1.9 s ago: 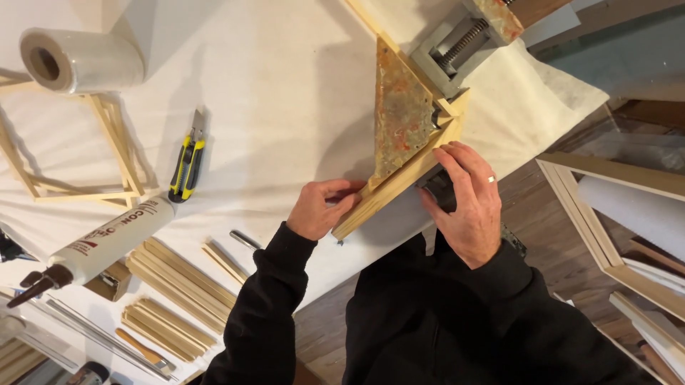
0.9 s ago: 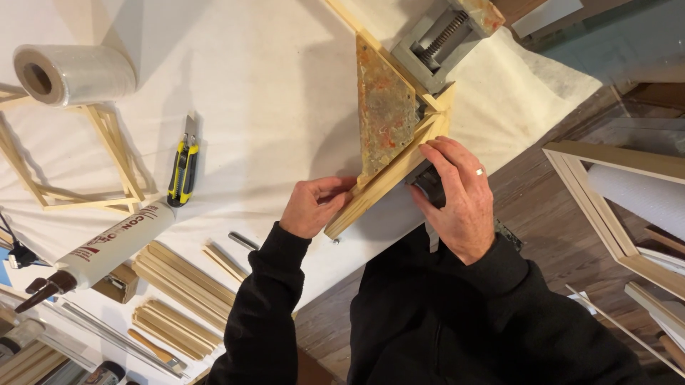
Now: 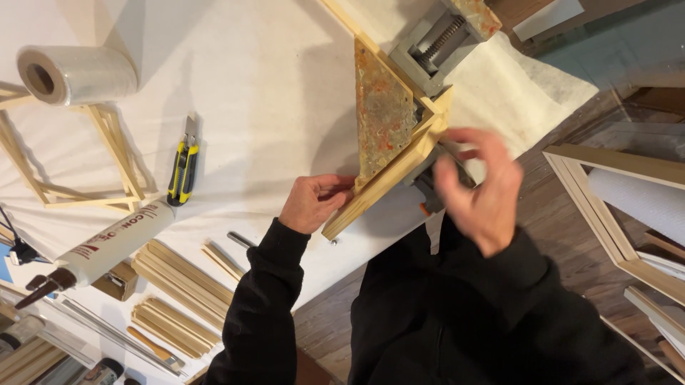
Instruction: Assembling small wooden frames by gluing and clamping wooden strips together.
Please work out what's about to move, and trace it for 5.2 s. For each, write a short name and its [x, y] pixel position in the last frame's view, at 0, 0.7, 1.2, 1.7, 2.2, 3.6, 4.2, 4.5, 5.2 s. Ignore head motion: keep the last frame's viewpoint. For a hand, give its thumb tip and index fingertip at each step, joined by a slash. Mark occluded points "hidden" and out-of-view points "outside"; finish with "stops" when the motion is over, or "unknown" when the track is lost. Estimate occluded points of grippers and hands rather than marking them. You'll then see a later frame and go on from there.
thick wooden block: [382, 179] [383, 178] [380, 178] [376, 177] [371, 181] [423, 123] [425, 126] [391, 195] [391, 195]
metal corner clamp: [430, 56] [430, 56] [430, 56] [430, 56] [429, 75] [421, 83] [417, 80] [417, 80] [427, 70]
left hand: [344, 195]/[354, 179] [345, 194]/[354, 178] [344, 193]/[352, 179] [342, 191]/[350, 177] [342, 194]/[349, 180] [455, 140]/[453, 127] [437, 113]/[444, 112] [441, 111]/[443, 118] [435, 98]/[436, 101]
right hand: [427, 168]/[441, 134] [430, 112]/[448, 115] [443, 105]/[450, 109] [497, 131]/[499, 146] [485, 240]/[503, 216] [505, 221]/[478, 239] [502, 223]/[481, 244] [501, 223]/[489, 249] [488, 241]/[491, 214]

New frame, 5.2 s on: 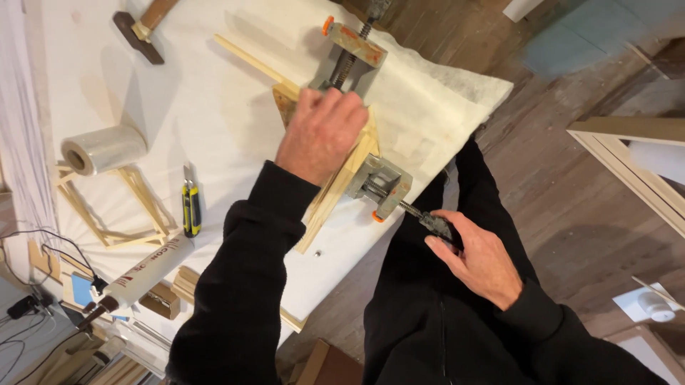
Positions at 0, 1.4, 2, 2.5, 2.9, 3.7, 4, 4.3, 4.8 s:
metal corner clamp: [351, 91] [363, 119] [395, 116] [369, 127] stops
small metal V-nails: [318, 253] [318, 253] [318, 253] [333, 269] [375, 291] outside outside outside outside
left hand: [354, 118]/[354, 121] [396, 249]/[359, 241] [469, 214]/[483, 227] [336, 284]/[320, 282] [358, 313]/[353, 305] outside outside outside outside
right hand: [430, 240]/[436, 214] [459, 173]/[450, 135] [455, 17]/outside [489, 51]/[497, 40] [361, 358]/[338, 350] outside outside outside outside

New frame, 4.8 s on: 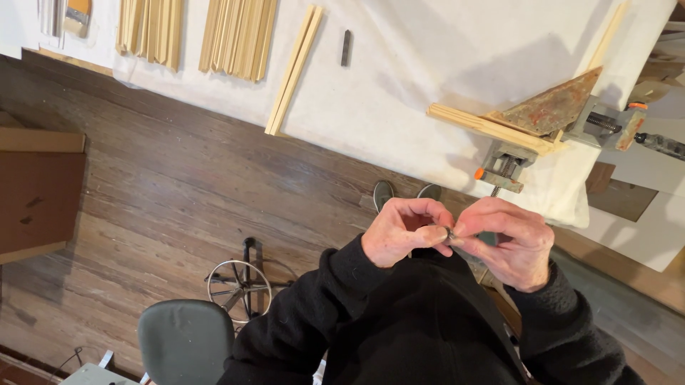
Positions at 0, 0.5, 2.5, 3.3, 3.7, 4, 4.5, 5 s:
wooden-handled hammer: hidden hidden hidden [573, 221] [573, 220] [581, 222] [614, 238] [600, 232]
small metal V-nails: [449, 233] [424, 214] [383, 140] stops
left hand: [442, 229]/[448, 226] [416, 196]/[419, 194] [552, 165]/[555, 162] [532, 170]/[532, 167] [529, 170]/[529, 169] [531, 171]/[530, 170] [527, 162]/[534, 136] unknown
right hand: [455, 238]/[463, 225] [474, 224]/[474, 222] outside [582, 271]/[592, 250] [579, 268]/[591, 248] [584, 272]/[593, 254] [606, 290]/[622, 270] [592, 285]/[594, 284]

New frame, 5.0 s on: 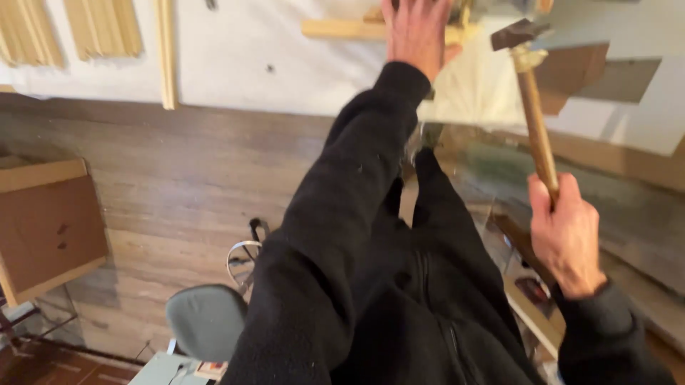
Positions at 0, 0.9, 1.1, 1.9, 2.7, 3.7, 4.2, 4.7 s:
metal corner clamp: [487, 12] [487, 12] [487, 12] [487, 12] [487, 12] [492, 52] [497, 40] [503, 35]
wooden-handled hammer: [535, 118] [553, 99] [492, 107] [529, 99] outside hidden hidden hidden
right hand: [535, 182]/[541, 181] [523, 163]/[535, 169] [512, 160]/[525, 164] [515, 158]/[528, 164] outside [584, 32]/[607, 25] [634, 5]/[621, 40] [632, 10]/[640, 2]

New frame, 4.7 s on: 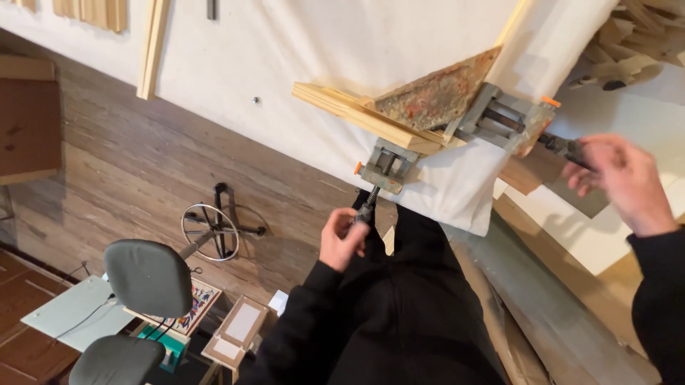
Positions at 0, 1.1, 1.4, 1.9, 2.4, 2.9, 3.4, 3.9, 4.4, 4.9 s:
paint-stained triangular plate: [443, 97] [443, 97] [432, 78] [396, 18] [369, 21] stops
long thin wooden strip: [501, 43] [501, 43] [501, 43] [501, 43] [487, 11] [254, 185] outside outside outside outside
short thin wooden strip: hidden hidden hidden [381, 105] [384, 109] [179, 92] [27, 101] outside outside outside
metal corner clamp: [471, 120] [462, 97] [371, 114] stops
left hand: [356, 215]/[360, 215] [400, 133]/[374, 71] [421, 122]/[401, 45] [392, 63]/outside [375, 123]/[385, 69] [67, 95]/[1, 25] outside outside outside outside
right hand: [581, 149]/[592, 144] [594, 137]/[590, 131] [591, 130]/[590, 123] [500, 28]/[521, 26] outside [288, 162]/[302, 117] outside/[3, 69] outside outside outside

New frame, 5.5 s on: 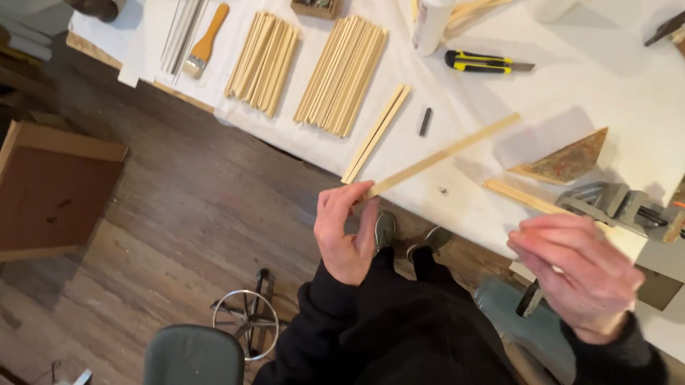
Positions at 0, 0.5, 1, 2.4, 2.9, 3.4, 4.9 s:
thick wooden block: [530, 200] [530, 200] [530, 200] [530, 200] [530, 200] [530, 200] [635, 169]
long thin wooden strip: [444, 154] [397, 152] [380, 146] [387, 143] [388, 141] [409, 127] [409, 127]
yellow and black utility knife: [484, 63] [484, 63] [484, 63] [484, 63] [484, 63] [503, 60] [656, 256]
left hand: [376, 203]/[371, 187] [363, 206]/[355, 200] [359, 202]/[352, 198] [357, 202]/[350, 199] [362, 195]/[346, 183] [382, 206]/[368, 189] [571, 218]/[598, 208]
right hand: [515, 244]/[528, 239] [495, 275]/[494, 298] [459, 291]/[462, 296] [384, 163]/[389, 150] [386, 158]/[395, 144] [511, 75]/[515, 49] [620, 234]/[636, 229]

